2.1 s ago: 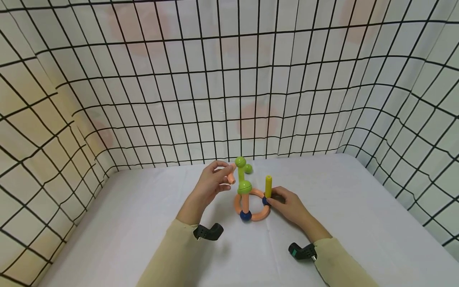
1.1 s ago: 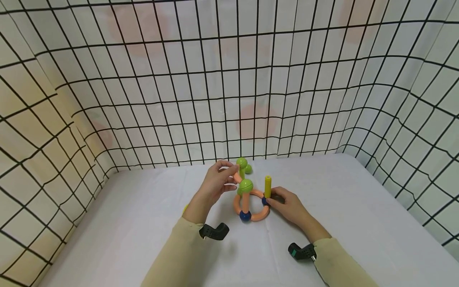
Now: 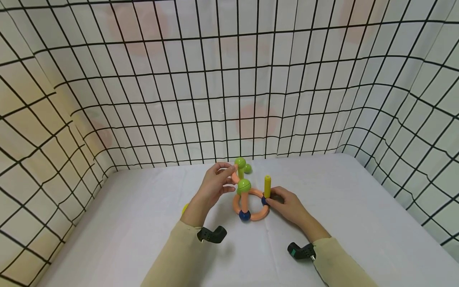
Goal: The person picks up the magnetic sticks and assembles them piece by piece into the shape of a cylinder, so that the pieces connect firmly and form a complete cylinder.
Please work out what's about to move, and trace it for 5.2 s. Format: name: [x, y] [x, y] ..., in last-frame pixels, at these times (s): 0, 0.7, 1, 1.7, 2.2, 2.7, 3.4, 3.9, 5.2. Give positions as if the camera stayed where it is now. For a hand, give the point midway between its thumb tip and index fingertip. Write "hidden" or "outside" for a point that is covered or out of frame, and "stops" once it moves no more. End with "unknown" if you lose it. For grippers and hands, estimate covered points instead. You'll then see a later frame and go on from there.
magnetic stick and ball assembly: [250, 197] [250, 197] [250, 197] [248, 196] [248, 196] [245, 194] [241, 193] stops
pink curved magnetic stick: [235, 175] [234, 173] [234, 173] [232, 171] [231, 171] [230, 166] [233, 161] [234, 161] [238, 160]
left hand: [237, 166] [233, 183] [242, 198] [249, 210] [247, 211] [241, 207] [232, 202] [228, 197] [226, 191]
right hand: [268, 196] [265, 200] [265, 202] [263, 202] [264, 201] [263, 203] [259, 207] [254, 209] [254, 209]

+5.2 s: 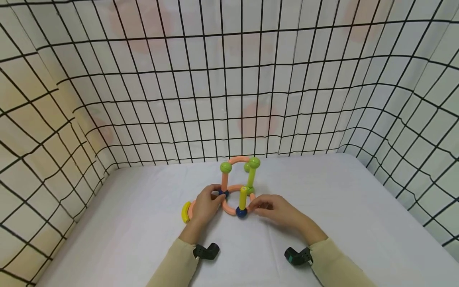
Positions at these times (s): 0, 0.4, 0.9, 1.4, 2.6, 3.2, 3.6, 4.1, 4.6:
green magnetic ball: [247, 167] [247, 167] [247, 167] [247, 167] [249, 169] [260, 163] [267, 165] [275, 167] [265, 170]
right hand: [255, 208] [266, 184] [262, 168] [256, 165] [254, 166] [263, 162] [270, 162] [277, 165] [267, 168]

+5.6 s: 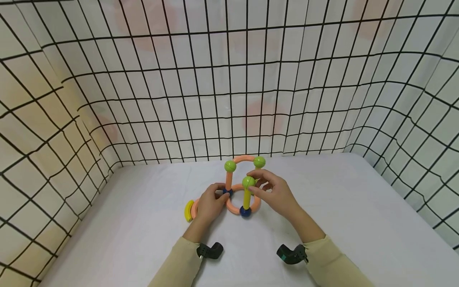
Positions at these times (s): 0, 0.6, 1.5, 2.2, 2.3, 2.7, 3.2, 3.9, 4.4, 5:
left hand: [231, 189] [231, 189] [231, 189] [230, 188] [229, 188] [219, 184] [199, 190] [196, 203] [195, 203] [192, 193]
right hand: [251, 182] [251, 182] [263, 185] [258, 200] stops

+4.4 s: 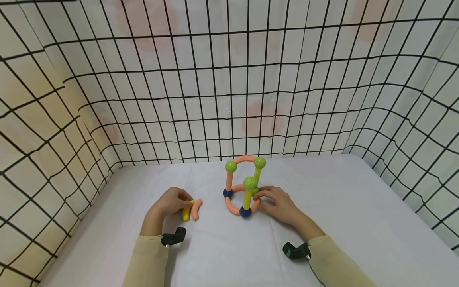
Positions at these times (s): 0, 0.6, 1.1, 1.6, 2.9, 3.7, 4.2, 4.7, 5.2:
yellow curved magnetic stick: [186, 210] [184, 202] [188, 192] [197, 186] [226, 182] [232, 182] stops
left hand: [195, 204] [192, 194] [193, 184] [200, 179] [228, 176] [233, 175] stops
right hand: [258, 203] [258, 203] [258, 203] [259, 203] [258, 203] [258, 203] [258, 203] [259, 193] [251, 193]

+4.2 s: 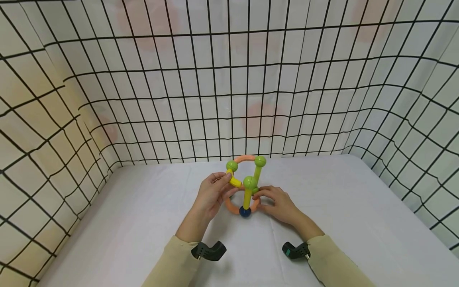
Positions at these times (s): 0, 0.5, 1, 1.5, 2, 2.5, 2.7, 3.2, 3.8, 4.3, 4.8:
green magnetic ball: [249, 183] [249, 183] [249, 183] [244, 187] [243, 187] [237, 186] stops
yellow curved magnetic stick: [232, 180] [232, 180] [232, 180] [230, 179] [229, 179] [226, 177] [225, 177] [224, 175] stops
left hand: [233, 173] [232, 173] [232, 173] [230, 173] [229, 172] [226, 171] [225, 171] [224, 171] [231, 189] [241, 200] [243, 206]
right hand: [258, 202] [258, 193] [251, 193] [247, 197] [247, 198] [255, 199] [255, 202] stops

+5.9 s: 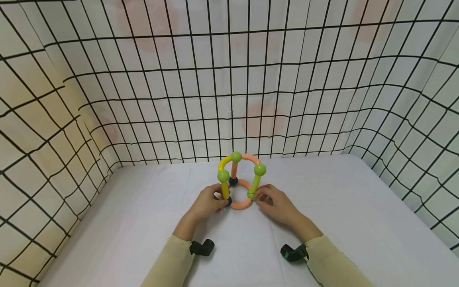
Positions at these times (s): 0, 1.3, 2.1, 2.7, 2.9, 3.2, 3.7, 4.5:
pink curved magnetic stick: [251, 158] [259, 170] stops
green magnetic ball: [223, 175] [221, 166] stops
yellow curved magnetic stick: [223, 163] [235, 158] stops
pink curved magnetic stick: [196, 211] [196, 211] [196, 211] [196, 211] [196, 210] [196, 209] [197, 202] [209, 188]
left hand: [233, 197] [225, 191] [217, 180] [201, 198] [202, 202] [202, 205] [203, 197] [211, 183]
right hand: [259, 199] [255, 203] [253, 203] stops

